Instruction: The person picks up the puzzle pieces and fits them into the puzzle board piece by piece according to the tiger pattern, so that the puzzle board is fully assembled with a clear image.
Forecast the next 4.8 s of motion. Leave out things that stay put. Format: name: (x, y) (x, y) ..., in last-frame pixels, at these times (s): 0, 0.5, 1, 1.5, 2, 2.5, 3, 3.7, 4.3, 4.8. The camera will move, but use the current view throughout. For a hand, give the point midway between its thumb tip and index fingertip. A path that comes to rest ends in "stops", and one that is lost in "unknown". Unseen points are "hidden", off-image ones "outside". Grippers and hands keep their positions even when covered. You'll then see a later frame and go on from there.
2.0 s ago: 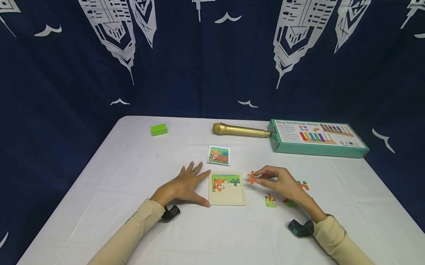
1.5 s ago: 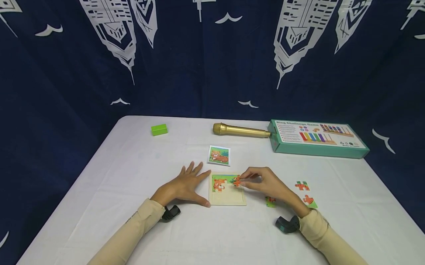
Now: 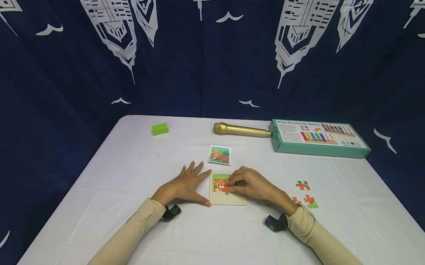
right hand: (232, 189) (233, 191) (233, 191) (233, 190) (233, 190) (233, 190) (233, 186) (280, 175) (306, 181) (308, 186)

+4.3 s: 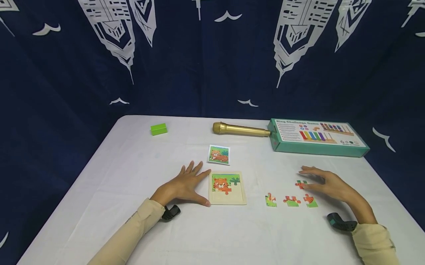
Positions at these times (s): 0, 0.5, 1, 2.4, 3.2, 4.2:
orange and teal tiger back puzzle piece: (301, 184) (301, 184) (301, 182) (300, 173) (297, 173) (277, 171)
right hand: (305, 180) (308, 185) (309, 183) (307, 171) (306, 172) (286, 171)

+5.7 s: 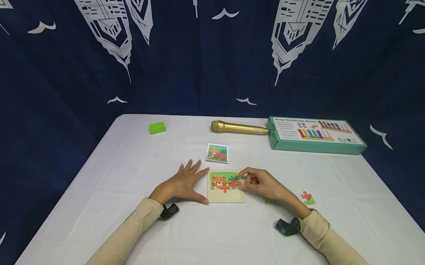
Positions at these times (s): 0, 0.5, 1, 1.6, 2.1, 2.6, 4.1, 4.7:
right hand: (245, 183) (243, 184) (241, 185) (242, 185) (242, 187) (242, 188) (272, 199) (274, 199)

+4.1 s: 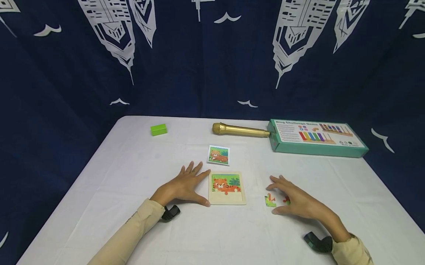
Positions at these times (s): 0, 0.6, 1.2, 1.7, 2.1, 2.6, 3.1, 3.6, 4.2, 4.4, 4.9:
green corner puzzle piece with tiger paw: (270, 201) (269, 199) (274, 184) (263, 181) (249, 183) (240, 187) (235, 190) (230, 190) (223, 192) (220, 193) (218, 195)
right hand: (273, 202) (276, 201) (279, 185) (270, 181) (256, 185) (247, 189) (243, 190) (238, 191) (231, 193) (228, 194) (226, 195)

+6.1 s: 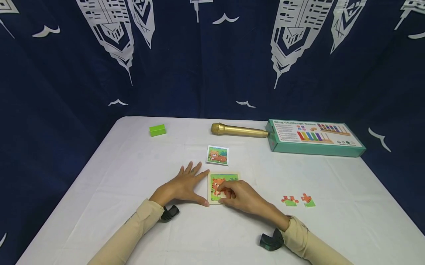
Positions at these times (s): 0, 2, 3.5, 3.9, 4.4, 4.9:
right hand: (223, 197) (222, 196) (290, 199) (298, 204) stops

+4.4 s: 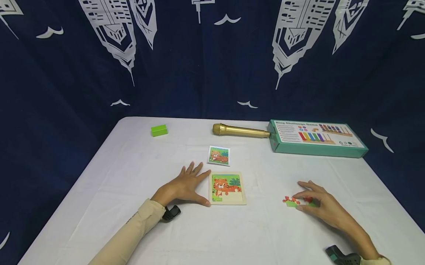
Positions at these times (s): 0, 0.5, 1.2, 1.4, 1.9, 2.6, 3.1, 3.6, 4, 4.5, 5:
orange and green edge puzzle piece: (291, 202) (290, 201) (292, 189) (290, 188) (288, 184) (268, 181) (252, 184) (241, 189) (233, 192) (227, 195) (227, 196)
right hand: (300, 203) (298, 202) (300, 190) (298, 190) (297, 185) (278, 180) (263, 184) (251, 188) (242, 192) (237, 193) (236, 194)

